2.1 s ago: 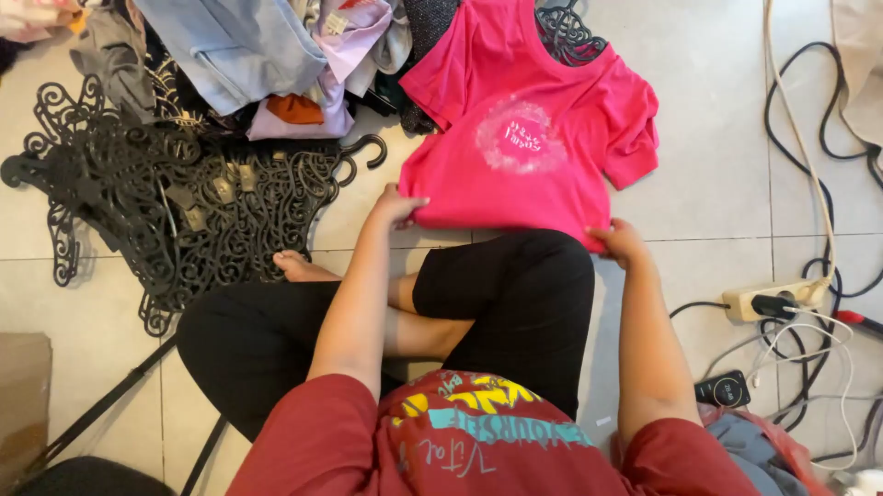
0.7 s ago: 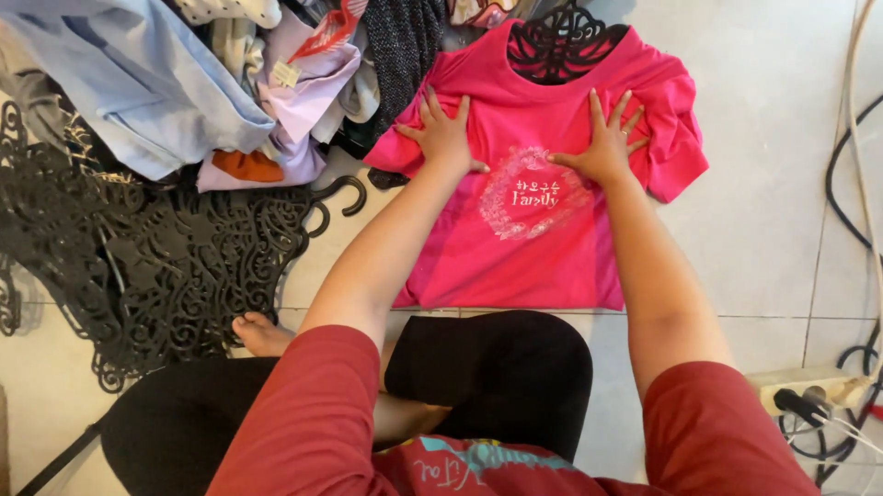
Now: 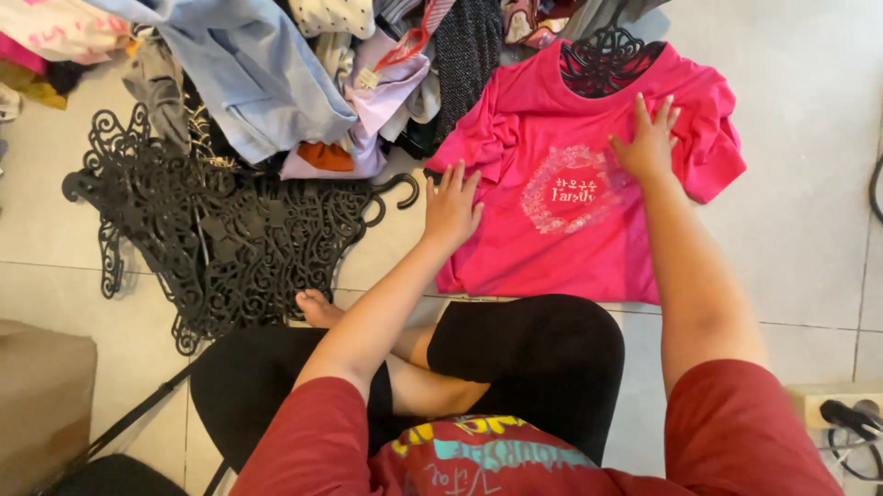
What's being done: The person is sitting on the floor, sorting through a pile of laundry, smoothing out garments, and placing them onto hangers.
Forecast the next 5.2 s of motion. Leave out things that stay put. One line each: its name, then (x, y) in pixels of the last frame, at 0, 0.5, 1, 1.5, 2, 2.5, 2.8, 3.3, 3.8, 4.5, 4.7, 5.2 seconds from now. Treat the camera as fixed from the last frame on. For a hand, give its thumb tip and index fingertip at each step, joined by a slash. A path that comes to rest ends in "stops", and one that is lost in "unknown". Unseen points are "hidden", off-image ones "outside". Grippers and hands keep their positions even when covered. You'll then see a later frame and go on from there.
pink printed T-shirt: (573, 182) (565, 176) (560, 171) (562, 182) (567, 174) (571, 169) (568, 166) (556, 174) (556, 183) stops
light blue sleeveless top: (255, 72) (255, 72) (255, 72) (255, 72) (255, 72) (255, 72) (255, 72) (255, 72) (255, 72) (265, 95) (269, 95) (258, 232)
left hand: (482, 203)/(478, 171) (451, 160)/(441, 119) (441, 164)/(445, 136) (476, 295)/(466, 250) (475, 292)/(481, 259) (476, 287)/(482, 251) (475, 288)/(478, 251) (461, 288)/(461, 255) (234, 293)/(213, 255) (268, 290)/(258, 261) (269, 289)/(261, 262) (302, 303)/(281, 274)
right hand: (609, 138)/(640, 94) (527, 236)/(537, 176) (537, 192)/(549, 159) (579, 266)/(624, 241) (553, 142)/(573, 120) (514, 99)/(551, 79) (524, 146)/(553, 111) (466, 264)/(490, 244) (471, 277)/(487, 271) (310, 141)/(334, 104) (314, 136)/(323, 136) (323, 361)/(333, 360)

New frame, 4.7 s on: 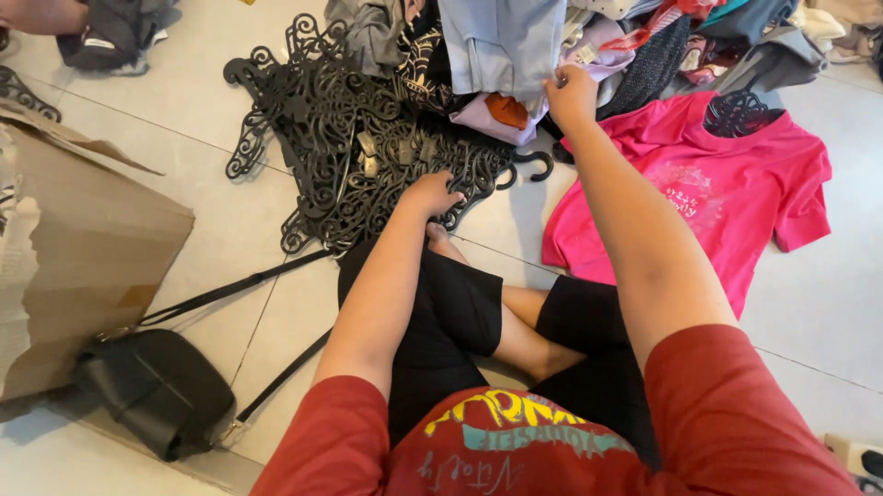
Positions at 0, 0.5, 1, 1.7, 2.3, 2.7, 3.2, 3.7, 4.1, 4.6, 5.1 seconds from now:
light blue sleeveless top: (504, 44) (500, 134) (550, 257) (473, 149) (534, 247) (541, 252) (529, 242) (520, 227) (543, 244) (528, 246) (524, 243)
left hand: (462, 195)/(449, 174) (517, 204)/(530, 167) (575, 289)/(578, 281) (473, 188)/(468, 175) (557, 259)/(544, 228) (539, 269)/(547, 259) (505, 289)/(515, 216) (475, 248)/(479, 202) (487, 234)/(481, 219) (541, 265)/(546, 245) (523, 232)/(511, 226)
right hand: (549, 82)/(556, 85) (553, 245)/(564, 246) (607, 266)/(629, 241) (629, 241)/(620, 227) (544, 261)/(555, 233) (555, 252)/(565, 240) (554, 229)/(541, 222) (573, 217)/(569, 205) (592, 237)/(593, 225) (549, 255)/(546, 245) (553, 243)/(564, 228)

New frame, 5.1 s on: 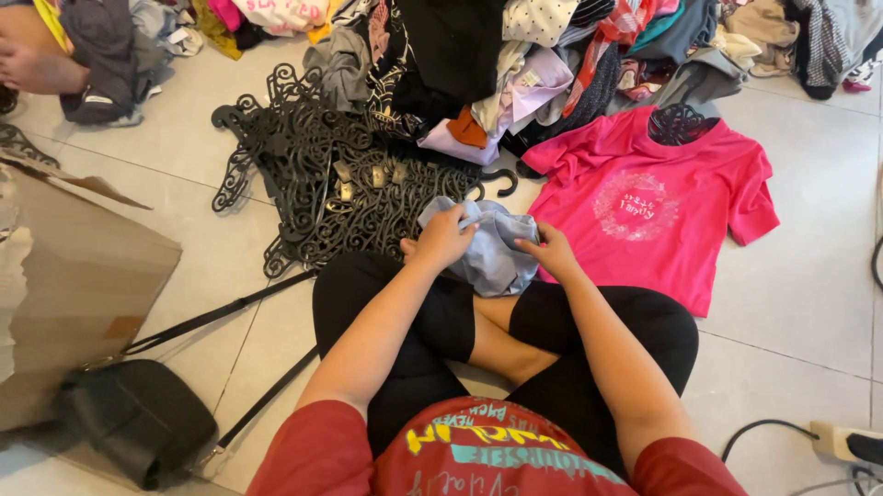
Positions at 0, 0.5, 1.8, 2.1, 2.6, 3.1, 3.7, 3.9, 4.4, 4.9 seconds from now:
light blue sleeveless top: (490, 248) (486, 236) (500, 228) (549, 206) (516, 192) (514, 248) (512, 255) (510, 255) (512, 251) (507, 240)
left hand: (478, 230)/(468, 225) (498, 299)/(510, 252) (451, 191)/(467, 193) (434, 195)/(494, 177) (481, 201)/(472, 175) (503, 244)/(490, 213) (501, 250)/(487, 246) (499, 274)/(493, 241) (501, 251)/(493, 240) (483, 214)/(485, 208)
right hand: (515, 244)/(524, 231) (535, 240)/(538, 237) (555, 210)/(549, 199) (628, 179)/(630, 167) (587, 190)/(599, 178) (546, 252)/(547, 239) (536, 265)/(532, 249) (537, 269)/(532, 251) (545, 253)/(550, 242) (548, 239)/(556, 234)

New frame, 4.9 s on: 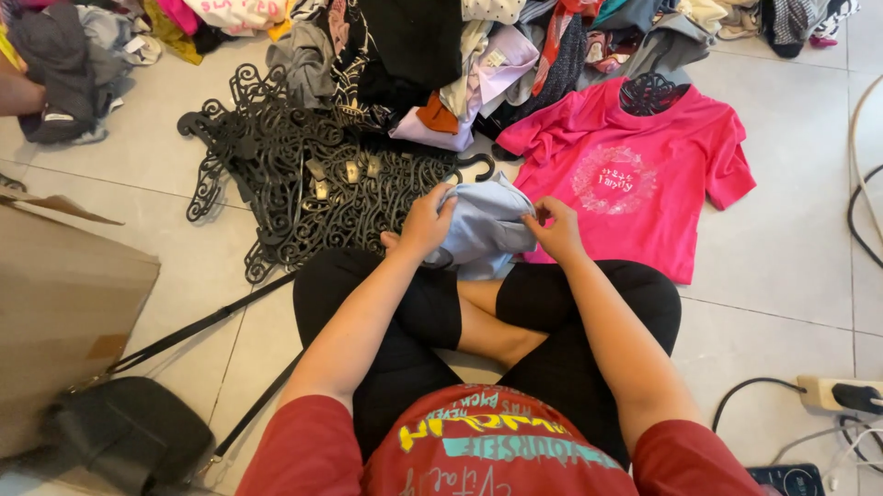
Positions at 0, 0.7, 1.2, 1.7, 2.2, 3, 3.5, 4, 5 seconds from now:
light blue sleeveless top: (483, 223) (483, 237) (478, 239) (486, 236) (473, 226) (488, 227) (461, 223) (463, 210) (471, 215)
left hand: (455, 199)/(457, 193) (477, 232)/(477, 229) (460, 219)/(474, 210) (469, 232)/(465, 207) (420, 192)/(424, 185) (445, 223)/(452, 202) (420, 186)/(424, 180) (400, 177)/(405, 168) (422, 175)/(409, 171)
right hand: (525, 219)/(533, 213) (514, 238)/(508, 199) (511, 239)/(510, 226) (523, 225)/(525, 219) (534, 216)/(536, 211) (553, 211)/(554, 205) (511, 245)/(509, 215) (533, 214)/(540, 208) (563, 197)/(572, 193)

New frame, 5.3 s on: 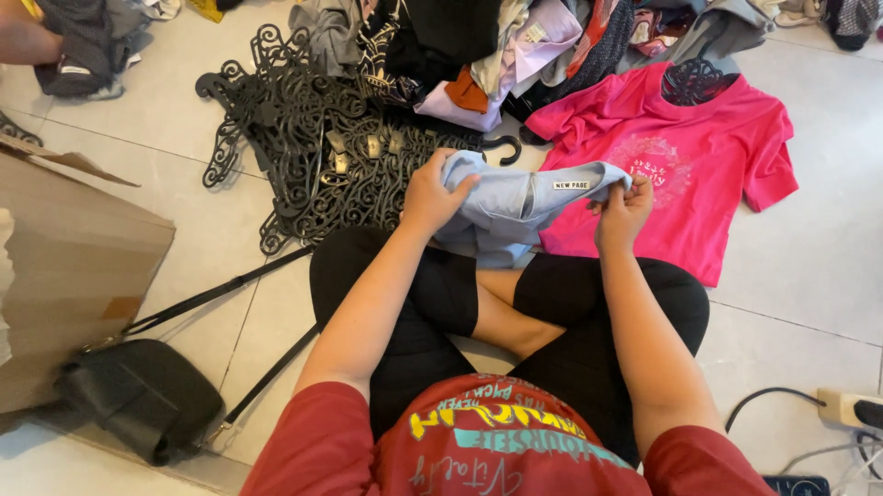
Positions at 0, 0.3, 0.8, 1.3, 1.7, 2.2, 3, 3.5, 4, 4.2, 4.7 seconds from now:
light blue sleeveless top: (513, 204) (526, 206) (517, 199) (524, 203) (534, 213) (485, 193) (505, 177) (532, 168) (486, 219) (483, 201) (487, 209)
left hand: (476, 177)/(457, 160) (476, 192)/(472, 167) (450, 168)/(445, 166) (470, 168)/(454, 161) (494, 219)/(475, 180) (414, 140)/(422, 138) (377, 140)/(369, 80) (272, 180)/(100, 66) (392, 143)/(396, 152) (419, 121)/(417, 132) (422, 149)/(421, 131)
right hand: (616, 179)/(623, 181) (631, 181)/(637, 182) (633, 182)/(641, 183) (644, 176)/(643, 186) (663, 178)/(650, 193) (554, 233)/(556, 201) (694, 89)/(681, 50) (818, 214)/(794, 179) (637, 242)/(627, 232) (597, 193)/(591, 184) (596, 188)/(590, 182)

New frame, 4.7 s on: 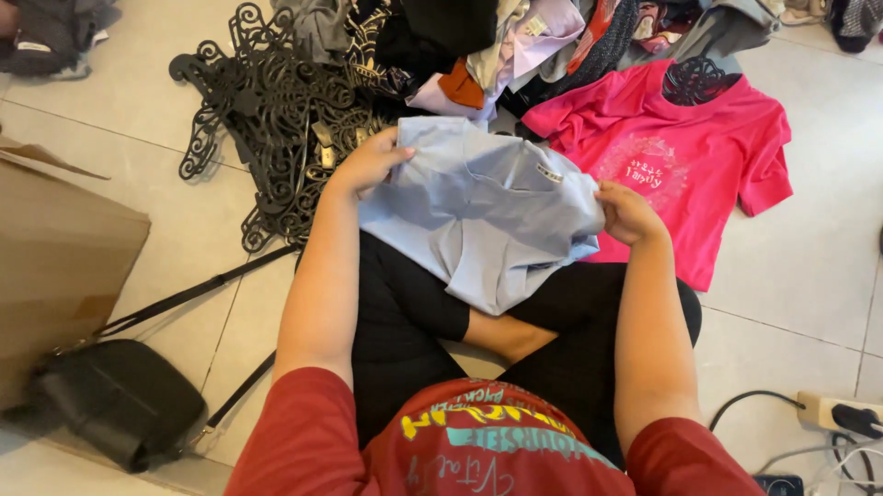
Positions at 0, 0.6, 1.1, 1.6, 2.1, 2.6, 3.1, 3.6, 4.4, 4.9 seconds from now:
light blue sleeveless top: (486, 214) (486, 207) (489, 207) (485, 206) (487, 207) (488, 206) (485, 203) (508, 228) stops
ornate black plastic hanger: hidden hidden hidden (387, 158) (386, 159) (385, 154) (373, 153) (401, 143) (412, 162) (416, 192)
left hand: (419, 151)/(417, 130) (435, 219)/(424, 196) (425, 183)/(413, 183) (388, 182)/(382, 182) (391, 186)/(378, 181) (394, 182)/(373, 177) (362, 163)/(343, 163) (447, 152)/(432, 131) (369, 119)/(369, 130) (403, 128)/(398, 128)
right hand: (597, 191)/(592, 185) (506, 252)/(505, 225) (527, 244)/(537, 239) (491, 240)/(486, 236) (496, 243)/(493, 238) (495, 241)/(494, 238) (495, 240)/(493, 235) (460, 176)/(460, 156) (459, 209)/(453, 191) (436, 277)/(429, 254)

